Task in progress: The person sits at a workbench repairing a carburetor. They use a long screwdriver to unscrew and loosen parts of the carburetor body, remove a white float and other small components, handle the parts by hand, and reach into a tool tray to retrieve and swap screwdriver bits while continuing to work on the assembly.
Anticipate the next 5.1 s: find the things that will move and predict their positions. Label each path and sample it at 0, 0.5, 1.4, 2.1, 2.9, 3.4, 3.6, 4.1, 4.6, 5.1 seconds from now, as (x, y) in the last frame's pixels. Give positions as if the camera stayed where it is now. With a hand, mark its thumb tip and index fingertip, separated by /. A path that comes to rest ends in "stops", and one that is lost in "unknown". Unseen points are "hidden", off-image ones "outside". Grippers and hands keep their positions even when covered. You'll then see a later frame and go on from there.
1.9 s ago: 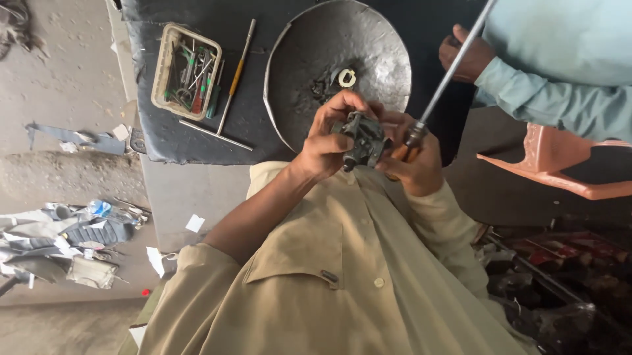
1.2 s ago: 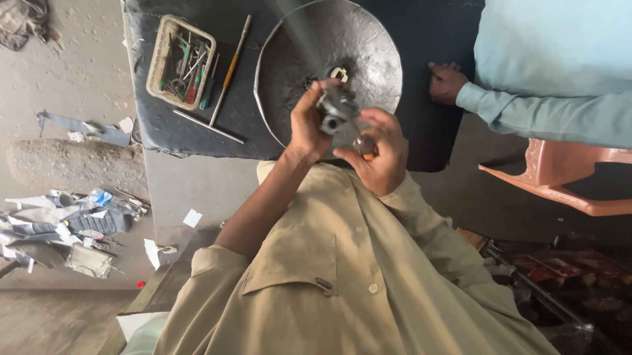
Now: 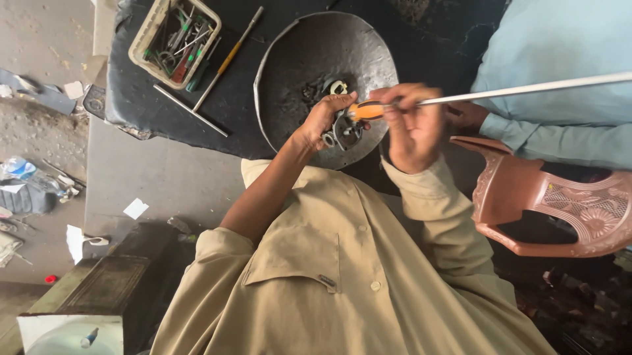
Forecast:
grey metal carburetor body: (344, 129) (346, 133) (345, 136) (341, 116) (356, 117) (369, 120) (371, 124) (369, 123) (368, 121) (372, 108)
long screwdriver with orange and black handle: (462, 98) (465, 98) (440, 95) (435, 106) (416, 117) stops
left hand: (353, 92)/(367, 109) (355, 102)/(366, 112) (357, 108)/(368, 115) (340, 88)/(351, 98) (306, 79)/(346, 97) (338, 85)/(359, 96) (346, 97)/(362, 99) (365, 124)/(368, 109) (373, 132)/(374, 102) (381, 121)/(387, 93)
right hand: (389, 109)/(406, 104) (401, 101)/(419, 98) (376, 108)/(393, 102) (409, 140)/(419, 137) (355, 130)/(359, 109) (371, 135)/(371, 113) (386, 135)/(374, 117) (384, 130)/(370, 115) (384, 117)/(370, 112) (384, 100)/(366, 91)

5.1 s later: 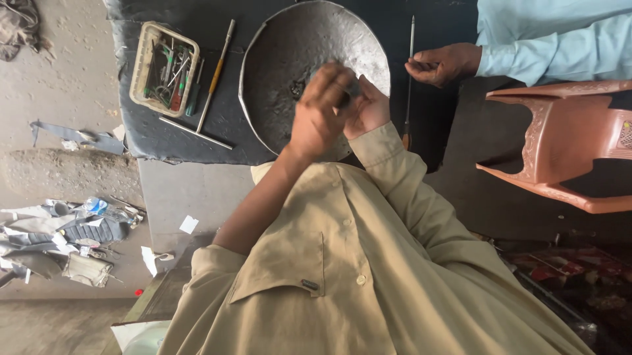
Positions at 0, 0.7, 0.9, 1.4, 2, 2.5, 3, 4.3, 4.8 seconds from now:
grey metal carburetor body: (341, 91) (281, 107) (285, 113) (277, 108) (295, 88) (322, 60) (298, 93) (302, 120) (298, 115)
left hand: (355, 101)/(351, 73) (276, 103)/(283, 101) (285, 116)/(291, 111) (290, 120)/(295, 111) (318, 114)/(328, 92) (314, 108)/(315, 97) (308, 119)/(282, 83) (311, 135)/(296, 102) (298, 123)/(296, 101)
right hand: (364, 77)/(343, 73) (339, 99)/(336, 95) (314, 100)/(313, 94) (306, 97)/(310, 96) (334, 80)/(318, 81) (353, 79)/(332, 69) (361, 113)/(347, 80) (396, 178)/(387, 174) (366, 125)/(373, 97)

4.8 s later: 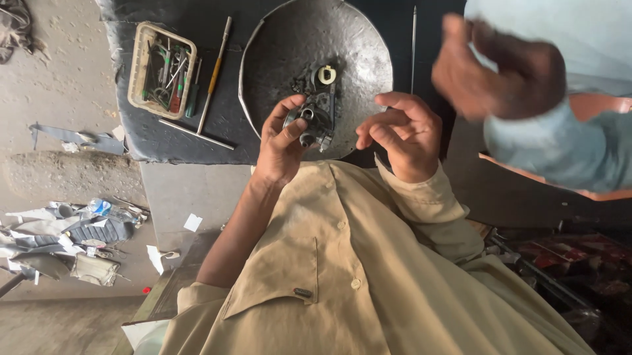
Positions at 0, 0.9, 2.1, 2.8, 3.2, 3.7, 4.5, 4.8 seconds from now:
grey metal carburetor body: (309, 125) (335, 153) (369, 99) (384, 107) (384, 107) (384, 107) (387, 84) (367, 110)
left hand: (304, 125)/(301, 102) (323, 138)/(326, 119) (353, 97)/(348, 83) (316, 122)/(321, 91) (345, 218)/(398, 187) (362, 262)/(396, 218) (359, 76)/(363, 65) (339, 110)/(347, 92)
right hand: (375, 127)/(383, 98) (373, 131)/(369, 115) (355, 166)/(352, 157) (292, 98)/(297, 86) (300, 64)/(302, 57) (285, 113)/(290, 106) (377, 164)/(379, 149) (380, 156)/(377, 144)

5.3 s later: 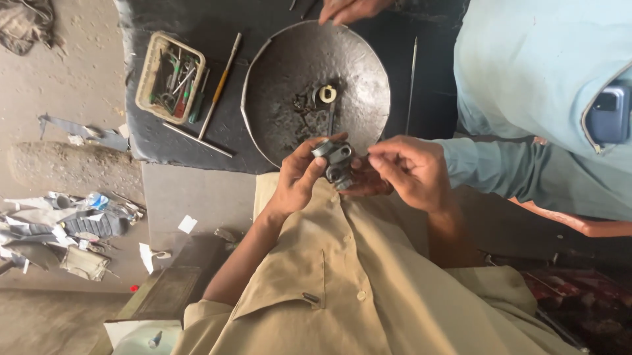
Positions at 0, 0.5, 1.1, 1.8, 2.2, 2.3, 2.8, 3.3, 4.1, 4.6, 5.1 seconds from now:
grey metal carburetor body: (336, 163) (321, 175) (288, 164) (287, 163) (294, 149) (293, 153) (297, 133) (297, 144) (296, 152) (299, 153) (288, 145)
long screwdriver with orange and black handle: (410, 106) (410, 106) (410, 106) (408, 115) (425, 122) (434, 140) (472, 161) (428, 209) (416, 215) (392, 236) (359, 246)
left hand: (321, 156)/(334, 138) (297, 163)/(310, 141) (277, 149)/(295, 141) (269, 146)/(285, 139) (282, 132)/(295, 126) (287, 131)/(296, 123) (292, 131)/(293, 115) (294, 137)/(294, 119) (300, 144)/(298, 123) (302, 145)/(300, 125) (288, 134)/(289, 119)
right hand: (374, 161)/(373, 153) (339, 160)/(330, 145) (369, 141)/(373, 130) (403, 121)/(416, 115) (417, 134)/(417, 122) (436, 146)/(431, 135) (458, 153)/(455, 147) (465, 216)/(461, 196) (435, 212)/(434, 192) (411, 232)/(410, 212) (385, 242)/(383, 238)

